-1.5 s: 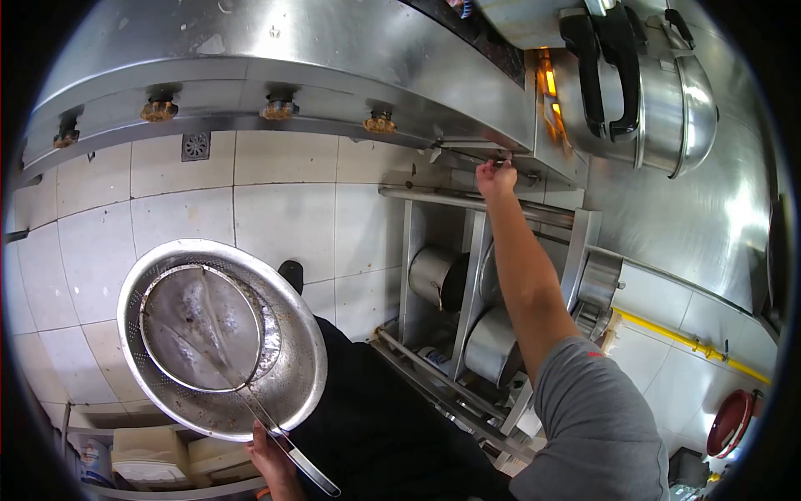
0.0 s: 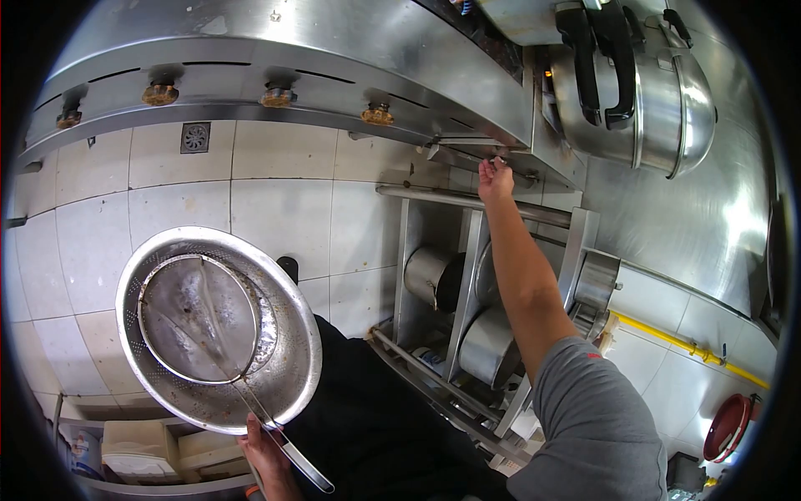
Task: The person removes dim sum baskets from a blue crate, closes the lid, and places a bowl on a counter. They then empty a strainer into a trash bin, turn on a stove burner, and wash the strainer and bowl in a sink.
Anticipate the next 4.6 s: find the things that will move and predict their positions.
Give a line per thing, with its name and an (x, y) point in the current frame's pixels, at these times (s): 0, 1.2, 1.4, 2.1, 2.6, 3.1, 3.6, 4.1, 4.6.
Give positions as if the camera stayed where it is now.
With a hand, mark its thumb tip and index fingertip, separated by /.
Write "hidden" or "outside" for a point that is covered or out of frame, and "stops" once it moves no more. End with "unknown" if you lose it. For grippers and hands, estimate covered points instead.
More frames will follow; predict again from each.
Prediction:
perforated steel colander: (219, 331) (219, 328) (219, 329) (219, 330) (207, 337) (126, 432) hidden hidden hidden
long-handled mesh strainer: (198, 319) (199, 318) (199, 318) (199, 319) (196, 316) (121, 370) hidden hidden hidden
left hand: (251, 416)/(247, 404) (251, 414)/(248, 405) (249, 413)/(247, 404) (249, 415)/(246, 405) (246, 420)/(243, 413) outside unknown
right hand: (498, 157)/(496, 158) (502, 159)/(499, 165) (503, 159)/(499, 165) (503, 161)/(497, 161) (471, 190)/(456, 198) (344, 328)/(341, 308) (196, 274)/(205, 252) unknown

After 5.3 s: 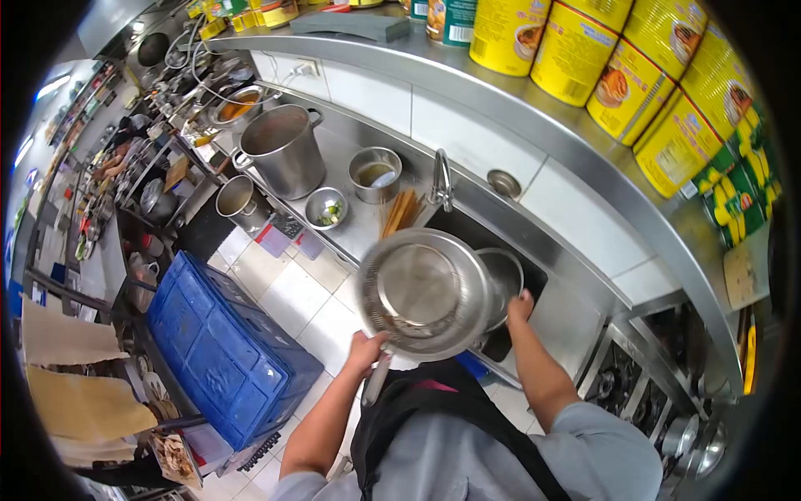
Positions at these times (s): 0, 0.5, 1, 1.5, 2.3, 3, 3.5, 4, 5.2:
perforated steel colander: (423, 294) (465, 284) (454, 271) (454, 271) (454, 271) (462, 279) stops
long-handled mesh strainer: (418, 286) (463, 286) (464, 289) (464, 289) (464, 289) (464, 289) (464, 289) (460, 280) (560, 306)
large steel mixing bowl: (498, 286) (440, 246) stops
small steel pot: (376, 174) (376, 174) (376, 174) (377, 178) (487, 292) (509, 310) (512, 309) (507, 294) (587, 360)
light blue sponge: (383, 179) (383, 179) (393, 179) (381, 154) (401, 222) stops
steel wool scourer: hidden hidden hidden hidden (395, 236) (393, 204) stops
left hand: (388, 334)/(389, 336) (443, 289)/(439, 298) (388, 191)/(394, 175) (372, 159)/(381, 152) (405, 238)/(406, 226) (435, 288)/(436, 267) (430, 274)/(424, 262) (431, 292)/(416, 283) (509, 344)/(512, 332)
right hand: (517, 300)/(518, 295) (515, 314)/(513, 315) (373, 201)/(384, 185) (371, 199)/(384, 192) (475, 325)/(490, 323) (502, 347)/(512, 338) (507, 344)/(512, 331) (505, 330)/(509, 318) (564, 370)/(571, 380)

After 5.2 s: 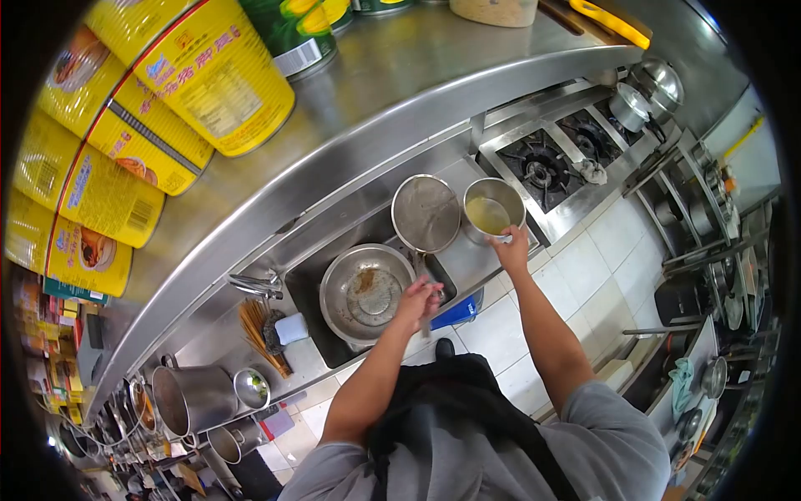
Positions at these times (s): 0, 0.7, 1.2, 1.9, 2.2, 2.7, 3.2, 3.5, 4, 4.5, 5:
perforated steel colander: (368, 294) (368, 294) (368, 294) (368, 294) (368, 294) (367, 296) (369, 299) (356, 286) (374, 272) (372, 267) (395, 272)
long-handled mesh strainer: (425, 213) (396, 233) (347, 304) (392, 244) (386, 237) (387, 255) stops
bamboo wok brush: (263, 336) (263, 336) (256, 344) (233, 361) (277, 355) (324, 334) (337, 309) (366, 286) (357, 303) (315, 322) (247, 344)
left hand: (434, 288)/(428, 275) (286, 339)/(283, 328) (276, 363)/(244, 352) (260, 385)/(228, 374) (298, 399)/(271, 376) (331, 375)/(312, 350) (331, 338)/(318, 326) (359, 317)/(348, 306) (362, 336)/(346, 321) (317, 357)/(300, 338) (303, 341)/(301, 331)
right hand: (492, 238)/(506, 235) (459, 293)/(462, 269) (416, 303)/(419, 292) (462, 290)/(463, 273) (452, 282)/(450, 261) (398, 301)/(397, 276) (385, 276)/(384, 264) (364, 277)/(363, 266) (375, 266)/(368, 257) (389, 273)/(381, 262) (430, 270)/(426, 262)

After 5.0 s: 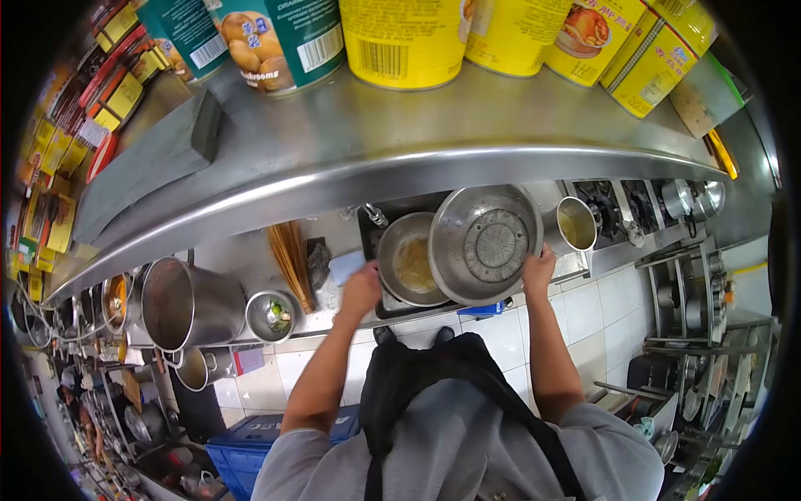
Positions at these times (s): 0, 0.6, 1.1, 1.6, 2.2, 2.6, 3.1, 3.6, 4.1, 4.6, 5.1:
perforated steel colander: (487, 244) (527, 241) (533, 227) (436, 267) (425, 269) stops
long-handled mesh strainer: (494, 226) (494, 226) (494, 226) (494, 226) (472, 233) (487, 211) (453, 244) (418, 258) stops
large steel mixing bowl: (414, 261) (435, 258) (445, 246) (404, 222) stops
small steel pot: (572, 225) (572, 225) (572, 225) (572, 225) (572, 225) (572, 225) (572, 225) (572, 225) (546, 237) (385, 262) (321, 261)
light blue sponge: (347, 266) (347, 266) (347, 266) (347, 266) (347, 266) (347, 266) (347, 266) (347, 266) (355, 272) (375, 265) (343, 258)
left hand: (377, 278)/(377, 267) (416, 258)/(408, 253) (422, 250)/(417, 248) (388, 276)/(388, 274) (372, 316)/(376, 309) (349, 315)/(353, 308) (356, 277)/(356, 271) (366, 208)/(364, 194) (365, 280)/(348, 259) (379, 269)/(376, 256) (346, 273)/(337, 253)
right hand: (531, 253)/(530, 245) (563, 273)/(565, 277) (562, 257)/(564, 252) (473, 280)/(473, 284) (487, 274)/(490, 271) (511, 276)/(519, 245) (490, 288)/(496, 254) (518, 249)/(535, 240) (543, 263)/(555, 266) (403, 299)/(412, 283) (429, 256)/(422, 240)

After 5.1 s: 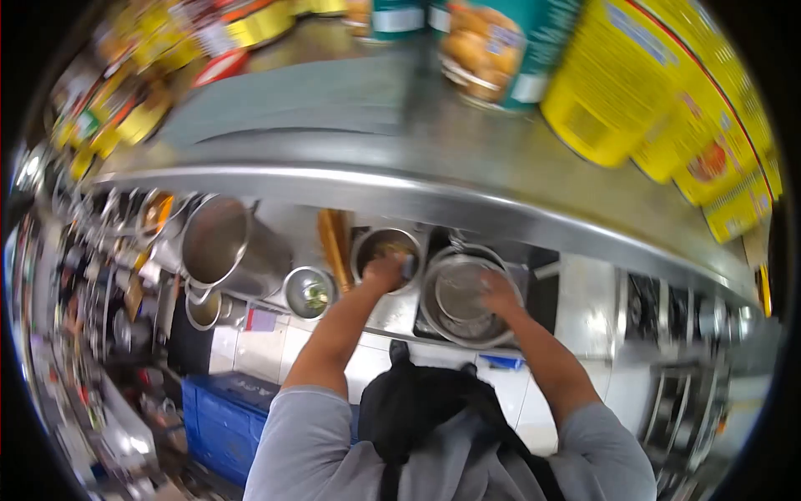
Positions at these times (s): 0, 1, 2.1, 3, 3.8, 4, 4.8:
long-handled mesh strainer: (463, 289) (475, 285) (461, 285) (482, 298) (489, 288) stops
light blue sponge: (407, 266) (529, 314) (384, 248) (493, 273) (480, 279) (489, 286) (490, 280)
left hand: (405, 280)/(403, 258) (528, 320)/(521, 315) (393, 252)/(381, 245) (500, 290)/(505, 277) (479, 286)/(481, 279) (492, 300)/(495, 294) (487, 288)/(492, 277)
right hand: (486, 293)/(485, 277) (539, 301)/(518, 317) (500, 318)/(501, 319) (530, 343)/(520, 332) (531, 333)/(524, 321) (534, 331)/(526, 319) (539, 334)/(530, 321)

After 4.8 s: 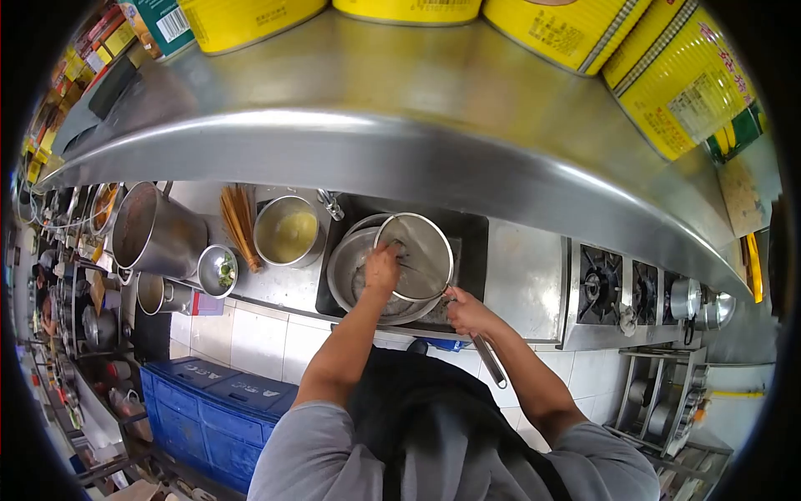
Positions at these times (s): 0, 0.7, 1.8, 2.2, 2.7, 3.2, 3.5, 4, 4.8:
long-handled mesh strainer: (414, 257) (418, 254) (426, 225) (438, 218) (436, 235) (393, 252) (411, 255) (431, 254) (471, 285)
light blue sponge: (399, 250) hidden (390, 241) (350, 250) (302, 223) (424, 259) (406, 256) (414, 256) (489, 270)
left hand: (395, 260)/(401, 247) (411, 220)/(412, 213) (390, 254)/(385, 237) (356, 259)/(348, 246) (310, 235)/(291, 215) (425, 273)/(420, 258) (392, 259)/(390, 251) (409, 261)/(407, 253) (489, 268)/(499, 258)
right hand: (452, 312)/(443, 297) (457, 309)/(444, 293) (463, 289)/(455, 275) (466, 274)/(464, 262) (450, 279)/(449, 274) (417, 286)/(427, 289) (425, 285)/(442, 285) (442, 278)/(458, 280) (467, 296)/(462, 285)

